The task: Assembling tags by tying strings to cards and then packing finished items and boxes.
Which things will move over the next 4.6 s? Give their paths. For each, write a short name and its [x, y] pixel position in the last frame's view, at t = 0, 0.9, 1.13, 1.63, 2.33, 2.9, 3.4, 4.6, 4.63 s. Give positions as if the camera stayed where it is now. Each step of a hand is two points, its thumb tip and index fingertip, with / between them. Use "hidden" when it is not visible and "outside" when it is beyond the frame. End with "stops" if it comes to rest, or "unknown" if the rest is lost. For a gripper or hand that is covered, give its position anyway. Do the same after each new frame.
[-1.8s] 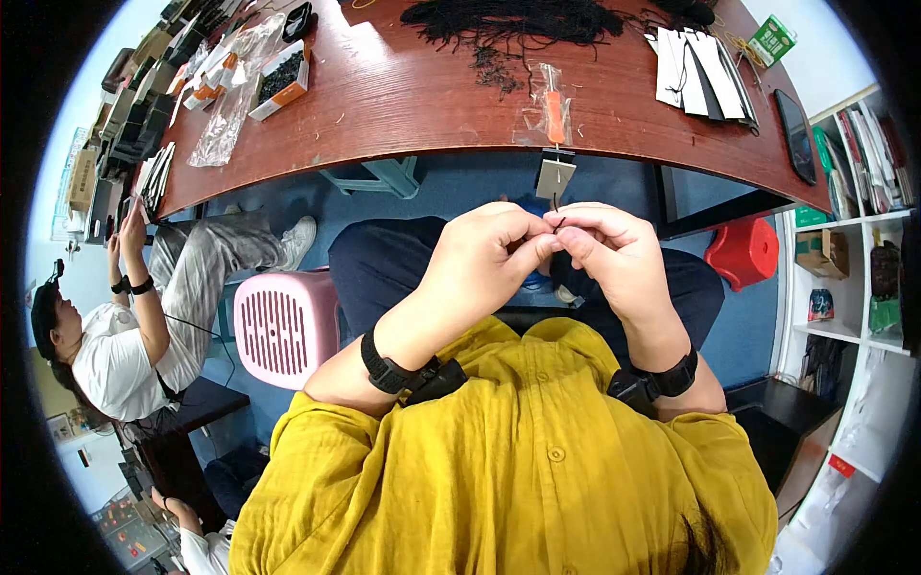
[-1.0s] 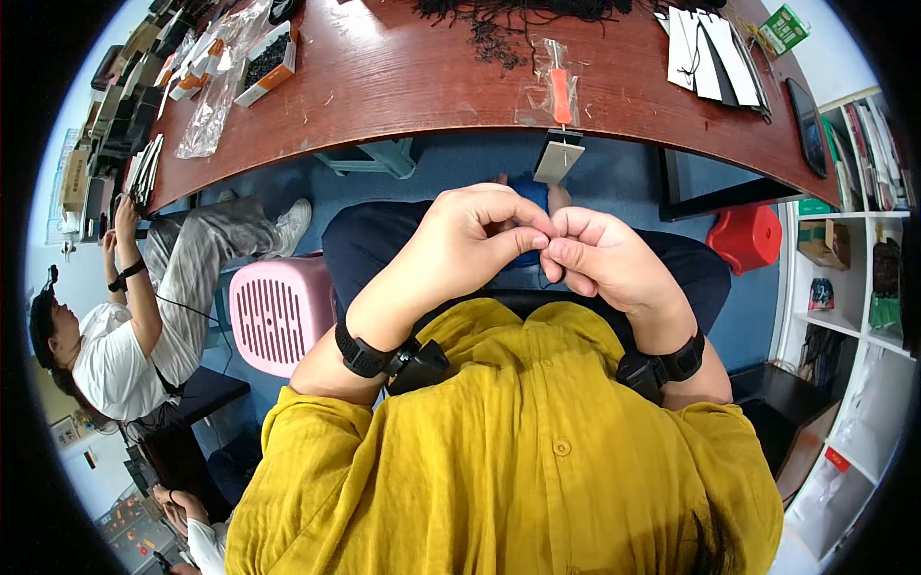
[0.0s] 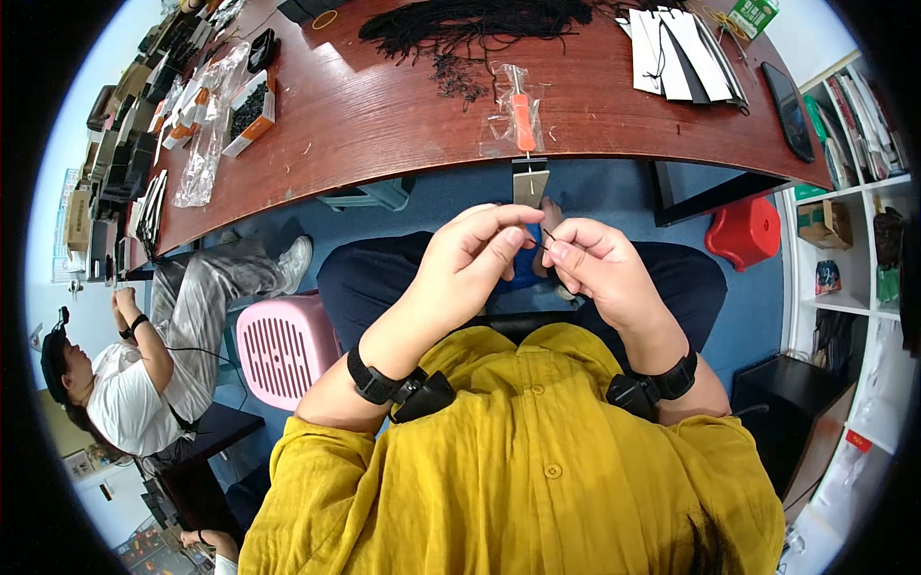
black string: [545, 237] [533, 242] [539, 238] [550, 231] [554, 242] [541, 241] [549, 195] [545, 214] [545, 214]
small black bead: hidden hidden hidden hidden hidden hidden [521, 195] [538, 215] [540, 214]
left hand: [520, 232]/[537, 215] [523, 241]/[533, 225] [526, 247]/[523, 239] [442, 102]/[435, 99] [430, 73]/[419, 70] [422, 71]/[412, 71] [513, 201]/[483, 199] [526, 220]/[500, 227] [527, 221]/[501, 228]
right hand: [554, 245]/[547, 258] [545, 246]/[538, 262] [541, 248]/[523, 241] [554, 234]/[552, 227] [560, 245]/[555, 243] [548, 243]/[542, 248] [550, 212]/[546, 221] [545, 222]/[550, 236] [546, 222]/[550, 236]

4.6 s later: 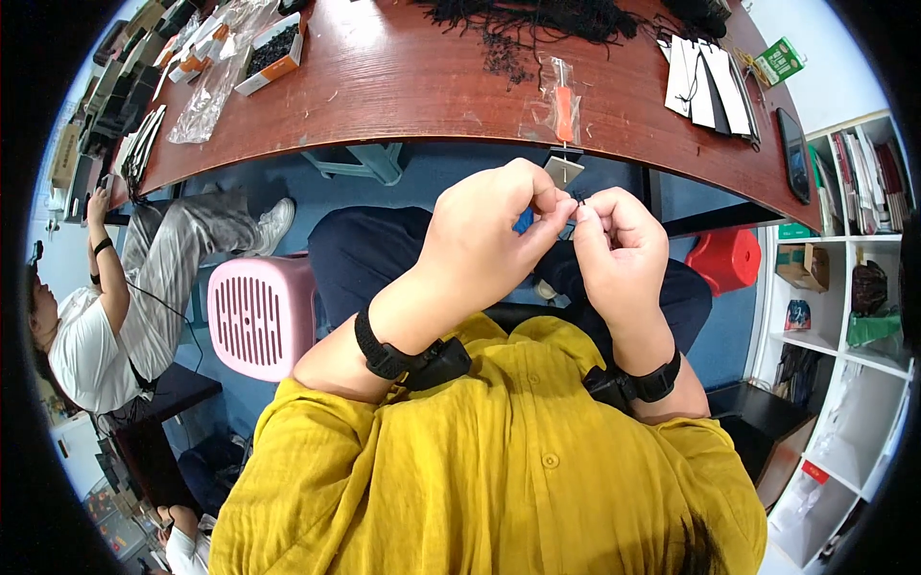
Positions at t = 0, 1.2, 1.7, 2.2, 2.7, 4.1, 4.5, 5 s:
black string: [580, 203] [562, 229] [554, 210] [554, 206] [544, 204] [542, 250] [534, 258] [535, 275]
small black bead: [577, 201] [570, 221] [552, 203] [550, 202] [540, 195] hidden hidden hidden
left hand: [561, 206]/[539, 207] [556, 209]/[569, 202] [551, 215]/[556, 213] [548, 211]/[544, 207] [542, 201]/[544, 205] [536, 237]/[532, 242] [543, 258]/[543, 265] [537, 278]/[530, 279]
right hand: [576, 211]/[579, 224] [566, 231]/[559, 232] [554, 224]/[548, 230] [555, 212]/[551, 220] [552, 221]/[547, 216] [559, 242]/[561, 239] [545, 258]/[543, 243] [535, 266]/[532, 261]

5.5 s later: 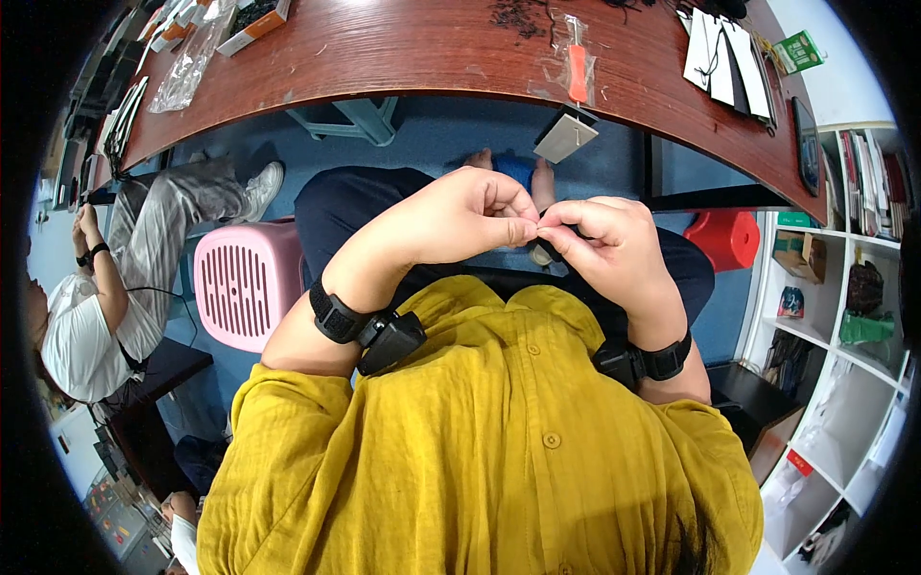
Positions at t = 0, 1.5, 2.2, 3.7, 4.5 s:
black string: [538, 230] [587, 207] [578, 199] [551, 208] [562, 165]
left hand: [536, 234]/[531, 236] [554, 213]/[547, 207] [553, 201]/[552, 193] [525, 202]/[523, 202] [518, 213]/[515, 209]
right hand: [547, 234]/[549, 226] [574, 204]/[587, 198] [577, 201]/[585, 192] [572, 212]/[570, 222] [591, 164]/[584, 159]

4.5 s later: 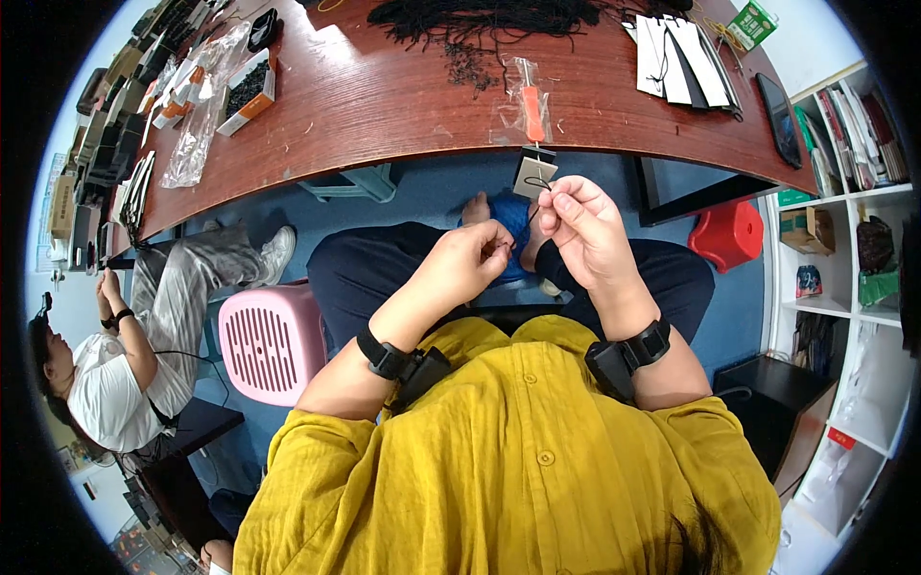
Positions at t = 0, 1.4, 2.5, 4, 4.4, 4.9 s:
black string: [538, 201] [539, 196] [538, 195] [538, 218] [539, 210] [541, 263]
left hand: [507, 251]/[505, 248] [503, 246]/[504, 234] [528, 216]/[525, 160] [536, 191]/[533, 186] [532, 203]/[537, 204] [529, 275]/[546, 258]
right hand: [561, 196]/[554, 192] [541, 206]/[534, 193] [540, 197]/[545, 169] [546, 209]/[549, 236] [533, 226]/[536, 250] [521, 262]/[517, 277]

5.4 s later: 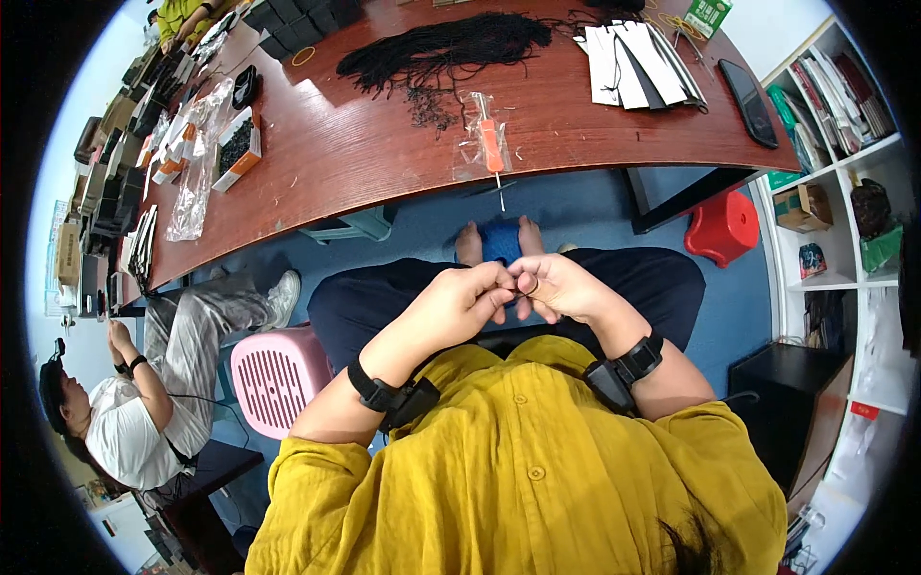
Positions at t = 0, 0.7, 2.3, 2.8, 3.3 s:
black string: [527, 286] [538, 285] [631, 35] stops
white tag card: hidden [564, 312] [646, 63] stops
left hand: [505, 294]/[504, 298] [435, 202]/[439, 204] [254, 1]/[241, 3] outside/[278, 11] [267, 18]/[255, 20]
right hand: [508, 285]/[499, 275] [541, 318]/[563, 307] [695, 113]/[696, 113] [617, 124]/[618, 122] [621, 161]/[622, 162]

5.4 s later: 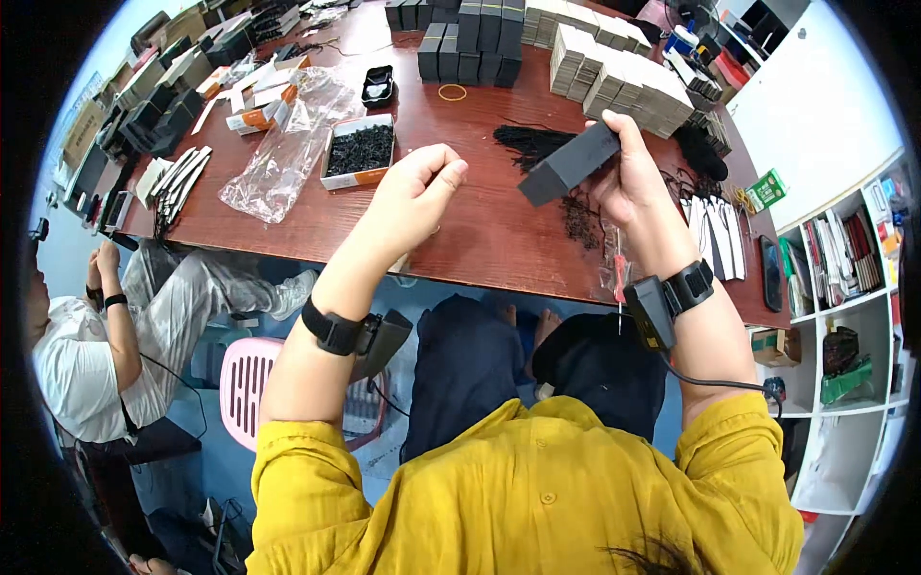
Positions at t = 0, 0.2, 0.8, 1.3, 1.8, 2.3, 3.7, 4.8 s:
stack of dark gray cards: [568, 162] [579, 202] [567, 193] [484, 121] [483, 81] [483, 85] [484, 81] [595, 360]
left hand: [465, 169]/[451, 186] [464, 131]/[462, 135] [463, 105]/[447, 83] [476, 158]/[455, 101] [471, 102]/[461, 75] [467, 107]/[462, 73] [466, 99]/[465, 76] [595, 398]/[606, 344]
right hand: [605, 110]/[585, 122] [603, 150]/[578, 148] [577, 150]/[571, 128] [481, 96]/[504, 101] [485, 55]/[492, 75] [486, 64]/[492, 84] [549, 72]/[539, 90] [602, 390]/[614, 359]

